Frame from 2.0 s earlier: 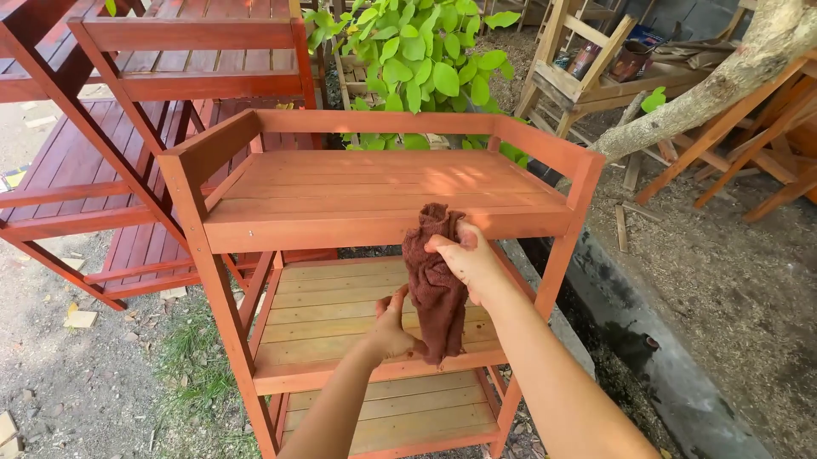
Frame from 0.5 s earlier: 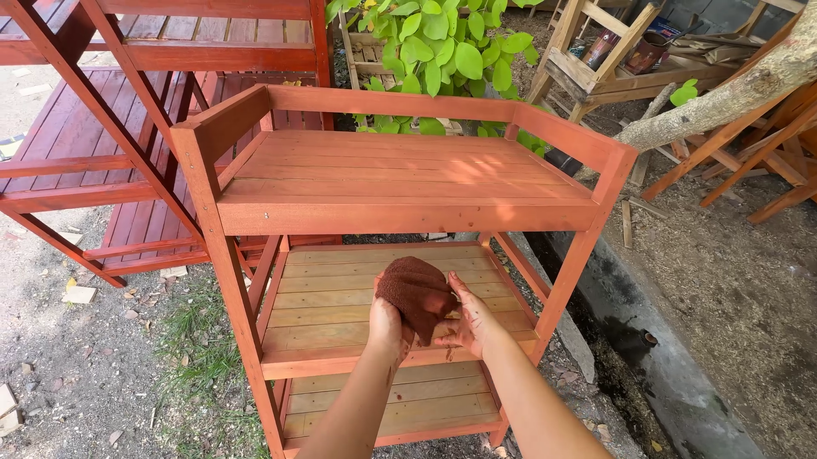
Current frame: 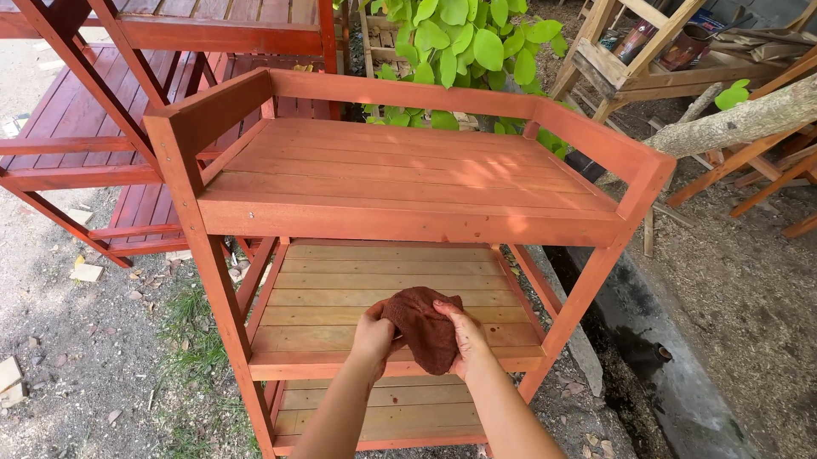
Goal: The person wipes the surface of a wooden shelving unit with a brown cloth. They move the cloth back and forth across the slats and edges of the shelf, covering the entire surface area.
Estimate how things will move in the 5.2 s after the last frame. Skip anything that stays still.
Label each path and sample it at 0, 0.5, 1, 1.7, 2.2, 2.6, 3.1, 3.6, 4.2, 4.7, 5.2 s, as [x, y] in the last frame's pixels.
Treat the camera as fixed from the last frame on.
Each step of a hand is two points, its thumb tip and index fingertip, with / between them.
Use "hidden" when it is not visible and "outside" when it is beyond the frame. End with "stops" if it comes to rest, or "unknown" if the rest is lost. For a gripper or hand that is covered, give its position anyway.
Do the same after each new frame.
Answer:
brown cloth: [423, 326] [453, 307] [494, 332] [494, 341] [379, 344] [329, 350] [476, 342] [407, 339] [295, 347] [335, 347] [279, 359]
left hand: [394, 319]/[398, 300] [431, 302]/[423, 294] [464, 353]/[456, 338] [410, 372]/[401, 349] [325, 380]/[320, 356] [304, 383]/[297, 354] [363, 379]/[345, 348] [320, 389]/[299, 358] [235, 406]/[213, 373] [220, 414]/[195, 381] [214, 408]/[189, 378]
right hand: [439, 306]/[434, 310] [481, 292]/[461, 292] [493, 330]/[490, 324] [483, 351]/[495, 330] [353, 359]/[372, 335] [321, 373]/[324, 348] [470, 360]/[476, 336] [395, 359]/[405, 333] [293, 374]/[296, 343] [336, 369]/[334, 343] [292, 387]/[275, 359]

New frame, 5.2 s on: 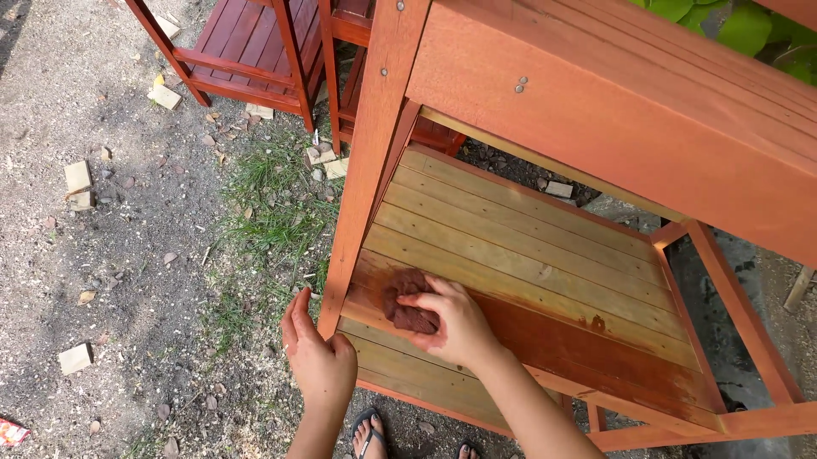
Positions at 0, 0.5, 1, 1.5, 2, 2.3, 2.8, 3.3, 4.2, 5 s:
brown cloth: [410, 301] [372, 299] [358, 297] [366, 303] [367, 260] [441, 294] [366, 253] [382, 253] [611, 344] [688, 365]
left hand: [327, 338]/[304, 291] [329, 337]/[308, 287] [322, 328]/[320, 286] [328, 319]/[325, 290] [331, 319]/[324, 288] [337, 318]/[329, 289] [334, 320]/[329, 291] [337, 310]/[329, 285] [479, 296]/[477, 268] [596, 352]/[600, 325]
right hand: [419, 342]/[406, 300] [381, 342]/[368, 300] [357, 329]/[354, 298] [363, 338]/[360, 305] [363, 278]/[364, 253] [447, 320]/[440, 289] [360, 273]/[363, 248] [383, 277]/[380, 252] [591, 357]/[609, 339] [676, 373]/[685, 356]

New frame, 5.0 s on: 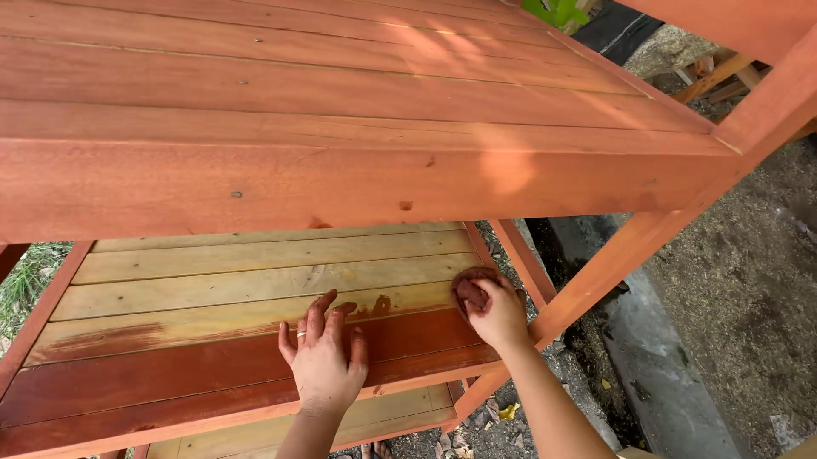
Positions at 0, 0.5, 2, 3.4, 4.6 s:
brown cloth: [474, 292] [422, 304] [469, 332] [460, 328] [472, 349]
left hand: [354, 335]/[349, 305] [345, 323]/[342, 298] [349, 344]/[347, 319] [425, 290]/[431, 292] [472, 331]/[441, 315]
right hand: [466, 304]/[469, 285] [428, 325]/[423, 299] [473, 356]/[469, 326] [493, 355]/[481, 352] [517, 401]/[516, 371]

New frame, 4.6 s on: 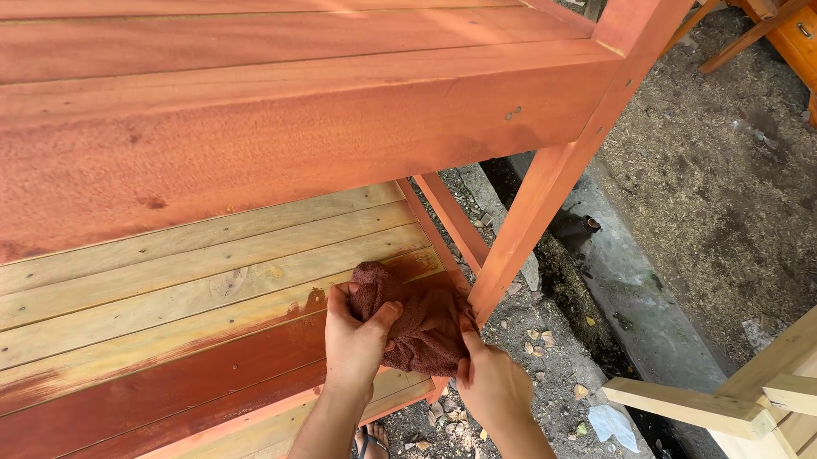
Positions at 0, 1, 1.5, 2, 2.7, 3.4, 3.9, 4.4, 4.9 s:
brown cloth: [411, 320] [409, 315] [367, 332] [400, 296] [109, 414] [347, 325] [106, 397] [238, 345] outside
left hand: [397, 304]/[366, 293] [390, 300]/[360, 282] [334, 322]/[346, 312] [200, 348]/[203, 335] outside [11, 450]/[5, 432] outside outside outside
right hand: [469, 360]/[466, 331] [476, 358]/[475, 328] [377, 342]/[382, 284] [388, 315]/[402, 255] [100, 455]/[86, 406] [352, 362]/[335, 318] [140, 448]/[98, 417] [247, 382]/[228, 342] outside

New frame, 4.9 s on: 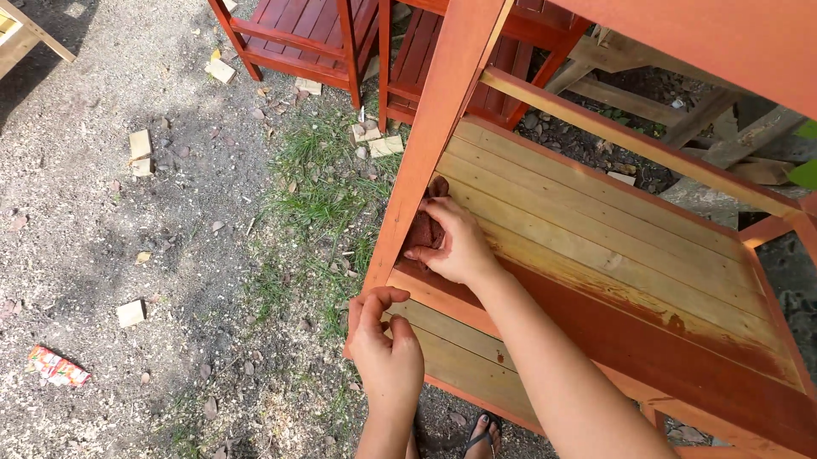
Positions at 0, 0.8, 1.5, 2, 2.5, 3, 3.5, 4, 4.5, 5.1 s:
brown cloth: [425, 226] [531, 236] [531, 244] [426, 188] [529, 230] [428, 196] [437, 206] [522, 229] [577, 263] [566, 265]
left hand: [391, 323]/[399, 299] [407, 287]/[407, 279] [471, 253]/[469, 235] [470, 249]/[461, 227] [468, 247]/[460, 229] [462, 248]/[450, 233] [457, 247]/[445, 232] [455, 249]/[442, 232] [439, 254]/[429, 235] [434, 260]/[422, 241]
right hand: [403, 254]/[412, 204] [520, 259]/[528, 226] [523, 268]/[531, 222] [408, 201]/[419, 164] [512, 254]/[518, 223] [417, 222]/[417, 182] [438, 233]/[436, 200] [503, 256]/[516, 208] [566, 284]/[578, 261] [535, 277]/[556, 260]

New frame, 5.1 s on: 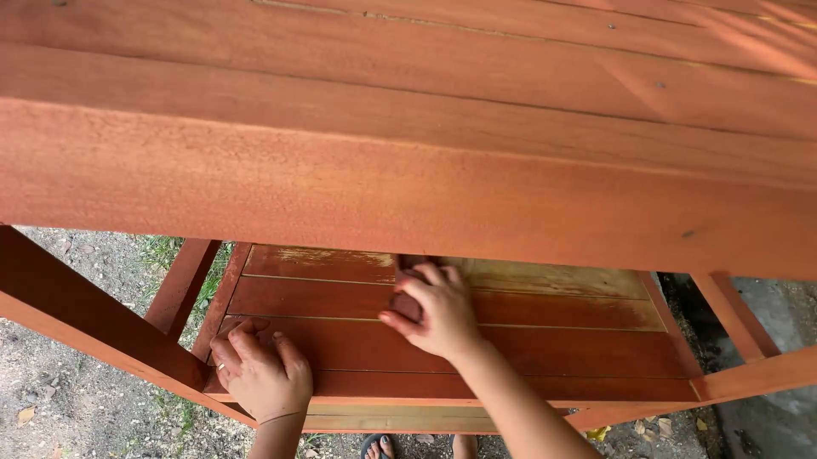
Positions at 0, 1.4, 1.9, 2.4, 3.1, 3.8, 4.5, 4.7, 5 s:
brown cloth: [412, 292] [455, 288] [622, 284] [635, 288] [618, 274] [473, 234] [503, 258] [493, 250] [436, 249]
left hand: [279, 338]/[257, 325] [395, 339]/[390, 317] [391, 339]/[386, 317] [391, 335]/[389, 314] [410, 332]/[406, 311] [369, 329]/[345, 302] [349, 323]/[335, 300] stops
right hand: [384, 318]/[403, 290] [448, 306]/[454, 290] [593, 284]/[608, 275] [617, 291]/[629, 277] [599, 275]/[610, 262] [472, 255]/[474, 237] [477, 241]/[502, 218] [490, 285]/[492, 230] [433, 268]/[428, 228]

